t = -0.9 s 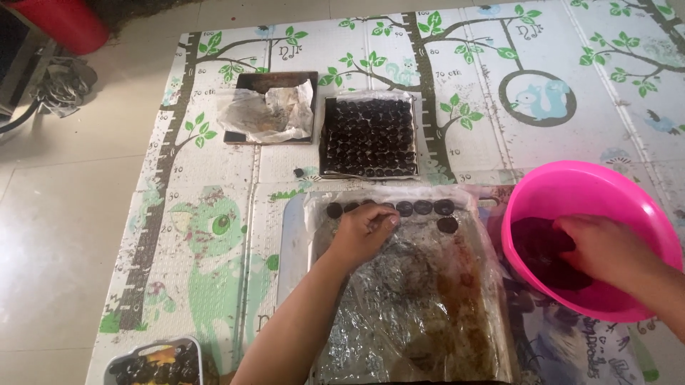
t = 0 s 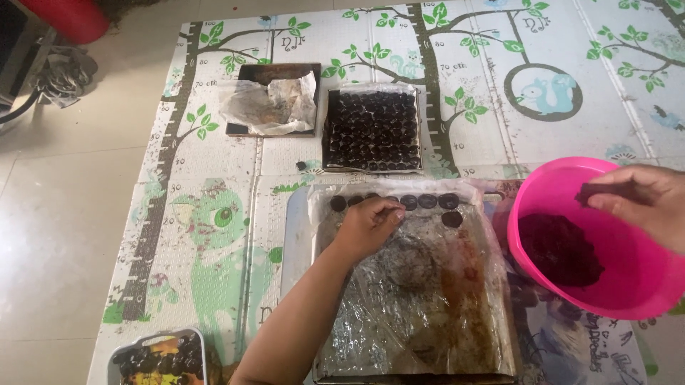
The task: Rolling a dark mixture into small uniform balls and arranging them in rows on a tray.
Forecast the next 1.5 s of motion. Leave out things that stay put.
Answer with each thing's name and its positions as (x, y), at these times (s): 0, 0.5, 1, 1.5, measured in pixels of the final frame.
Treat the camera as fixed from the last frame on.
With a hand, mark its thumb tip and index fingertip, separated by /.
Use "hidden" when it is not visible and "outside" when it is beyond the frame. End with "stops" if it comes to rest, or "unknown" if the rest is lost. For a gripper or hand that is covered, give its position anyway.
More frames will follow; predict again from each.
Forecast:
small lump of dark dough: (601, 192) (589, 185) hidden hidden
right hand: (598, 206)/(590, 187) (592, 200)/(588, 179) (573, 244)/(563, 225) (609, 263)/(562, 234)

